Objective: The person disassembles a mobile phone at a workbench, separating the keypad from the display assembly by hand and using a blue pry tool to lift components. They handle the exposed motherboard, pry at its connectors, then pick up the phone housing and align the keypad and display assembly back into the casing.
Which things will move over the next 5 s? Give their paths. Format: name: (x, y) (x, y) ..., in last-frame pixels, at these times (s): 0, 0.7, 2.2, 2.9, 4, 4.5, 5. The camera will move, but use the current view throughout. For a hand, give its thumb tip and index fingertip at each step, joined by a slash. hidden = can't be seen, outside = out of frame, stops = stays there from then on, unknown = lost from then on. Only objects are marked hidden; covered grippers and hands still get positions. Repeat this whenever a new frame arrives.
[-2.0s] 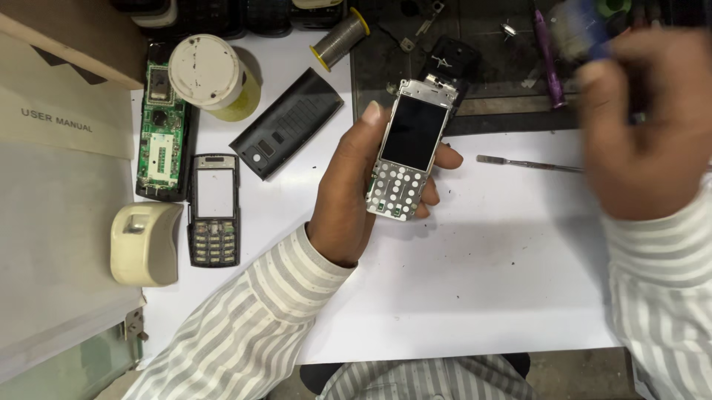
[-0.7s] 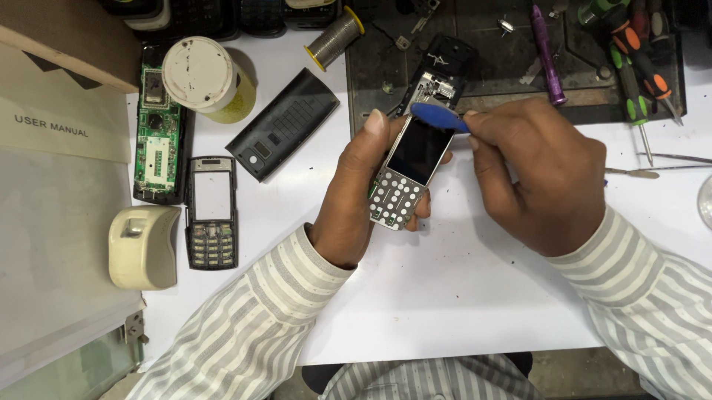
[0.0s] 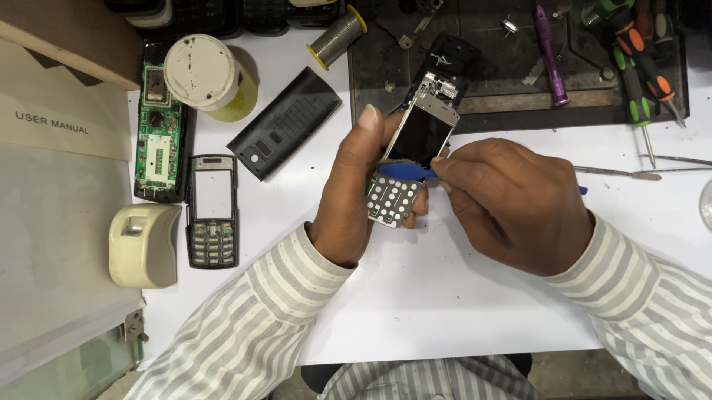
phone circuit board with screen and keypad contacts: (412, 162) (311, 73) hidden hidden hidden hidden hidden
blue toothbrush: (432, 174) (374, 103) hidden hidden hidden hidden hidden
left hand: (365, 109)/(439, 137) (248, 19)/(338, 50) unknown
right hand: (445, 180)/(439, 164) (384, 103)/(381, 95) unknown

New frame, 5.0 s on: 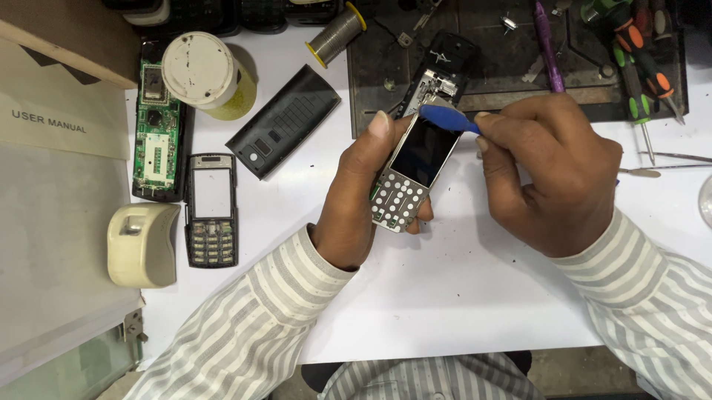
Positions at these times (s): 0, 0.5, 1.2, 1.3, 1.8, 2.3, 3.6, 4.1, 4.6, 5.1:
phone circuit board with screen and keypad contacts: (417, 167) (428, 151) (371, 134) (372, 131) (403, 148) (418, 154) (481, 173) (536, 208) (554, 236) (532, 218)
blue toothbrush: (474, 128) (453, 151) (432, 164) (431, 162) (424, 163) (467, 112) (507, 195) (562, 196) (614, 215) (556, 225)
left hand: (375, 112)/(440, 124) (388, 95)/(454, 125) (296, 60)/(401, 91) (299, 59)/(401, 90) (351, 81)/(430, 111) (373, 88)/(448, 129) (446, 126)/(492, 129) (520, 174)/(547, 182) (544, 202)/(568, 193) (513, 188)/(539, 180)
right hand: (488, 139)/(485, 125) (468, 156)/(463, 139) (444, 167)/(441, 154) (441, 166)/(438, 154) (444, 168)/(434, 151) (481, 119)/(478, 103) (524, 201)/(518, 188) (576, 200)/(578, 189) (618, 210)/(623, 208) (571, 231)/(571, 223)

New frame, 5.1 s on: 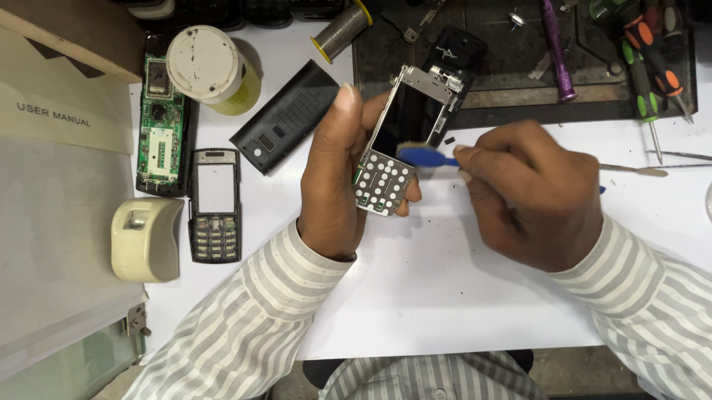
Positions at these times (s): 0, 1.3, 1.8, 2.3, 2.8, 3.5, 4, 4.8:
phone circuit board with screen and keypad contacts: (402, 142) (421, 164) (420, 178) (403, 163) (406, 163) (408, 178) (403, 163) (396, 153)
blue toothbrush: (454, 162) (436, 179) (465, 140) (473, 149) (447, 190) (450, 153) (460, 160) (634, 34)
left hand: (339, 80)/(425, 97) (378, 119)/(444, 131) (377, 130)/(444, 146) (353, 117)/(426, 120) (352, 122)/(423, 122) (362, 138)/(432, 136) (347, 117)/(423, 118) (356, 123)/(420, 125)
right hand: (476, 170)/(470, 156) (455, 181)/(446, 168) (481, 143)/(477, 133) (486, 143)/(484, 138) (458, 190)/(453, 179) (469, 154)/(465, 144) (479, 160)/(474, 151) (626, 82)/(627, 66)

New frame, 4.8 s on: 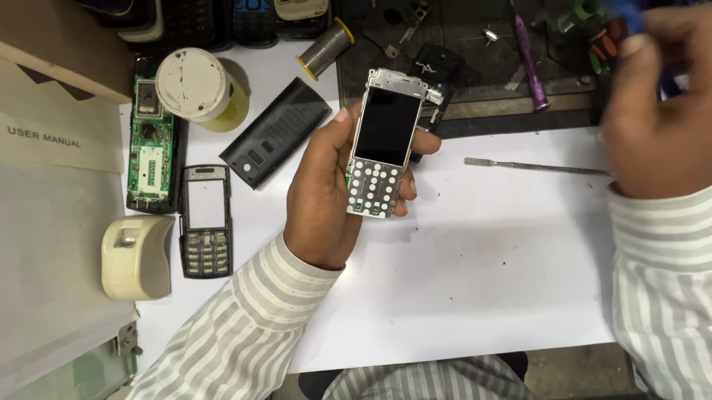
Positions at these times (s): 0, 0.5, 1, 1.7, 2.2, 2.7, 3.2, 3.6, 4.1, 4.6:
phone circuit board with screen and keypad contacts: (384, 143) (404, 142) (417, 144) (420, 139) (429, 126) (437, 107) (443, 97) (438, 66) (446, 67) (459, 120)
blue toothbrush: (634, 22) (672, 66) outside stops
left hand: (341, 109)/(410, 114) (367, 118)/(428, 112) (420, 167)/(414, 89) (417, 182)/(416, 143) (426, 166)/(426, 127) (444, 187)/(443, 152) (443, 176)/(447, 144) (445, 137)/(445, 111) (452, 143)/(450, 115) (453, 179)/(453, 141)
right hand: (625, 77)/(627, 58) (657, 60)/(662, 45) (476, 199)/(478, 133) (438, 189)/(464, 137) (495, 143)/(474, 140) (488, 150)/(471, 135) (487, 141)/(464, 156) (478, 105)/(459, 121) (486, 111)/(466, 129) (508, 160)/(484, 177)

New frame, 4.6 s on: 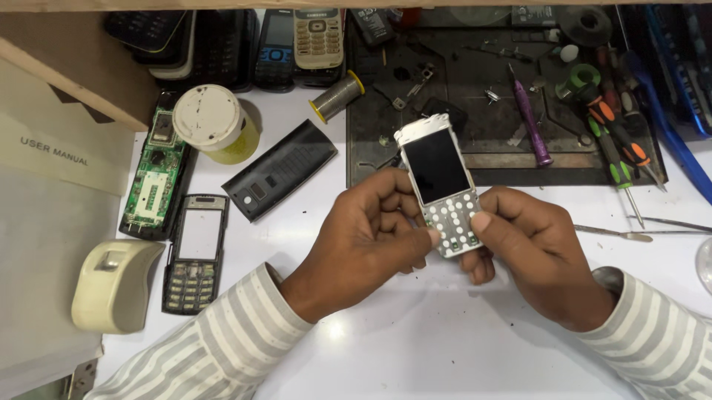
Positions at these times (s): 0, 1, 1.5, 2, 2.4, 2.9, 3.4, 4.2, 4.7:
phone circuit board with screen and keypad contacts: (441, 184) (458, 199) (454, 200) (451, 201) (462, 190) (465, 188) (464, 192) stops
left hand: (432, 234)/(434, 201) (396, 176)/(411, 178) (396, 171)/(420, 165) (394, 170)/(419, 164) (399, 186)/(418, 143) (399, 184)/(420, 145) (389, 163)/(422, 156) (383, 160)/(418, 151) (384, 162)/(417, 152)
right hand: (485, 221)/(465, 235) (513, 189)/(496, 213) (512, 190)/(496, 213) (509, 193)/(494, 213) (525, 176)/(502, 202) (514, 182)/(494, 197) (502, 206)/(490, 198) (512, 225)/(490, 192) (503, 223)/(493, 197)

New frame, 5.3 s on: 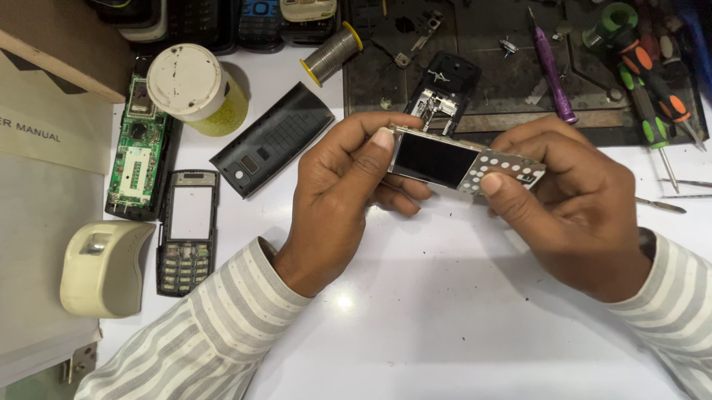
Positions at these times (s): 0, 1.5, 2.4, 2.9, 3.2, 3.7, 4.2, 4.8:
phone circuit board with screen and keypad contacts: (464, 164) (476, 174) (466, 195) (465, 201) (462, 199) (454, 206) (447, 211) (455, 191)
left hand: (383, 136)/(417, 126) (446, 222)/(437, 131) (447, 242)/(444, 170) (445, 247)/(441, 179) (444, 248)/(438, 177) (444, 246)/(433, 181) (435, 228)/(425, 167) (437, 252)/(418, 157)
right hand: (489, 181)/(496, 183) (531, 182)/(501, 139) (516, 202)/(495, 159) (508, 200)/(490, 164) (510, 198)/(485, 158) (499, 204)/(480, 166) (490, 220)/(477, 179) (505, 198)/(480, 157)

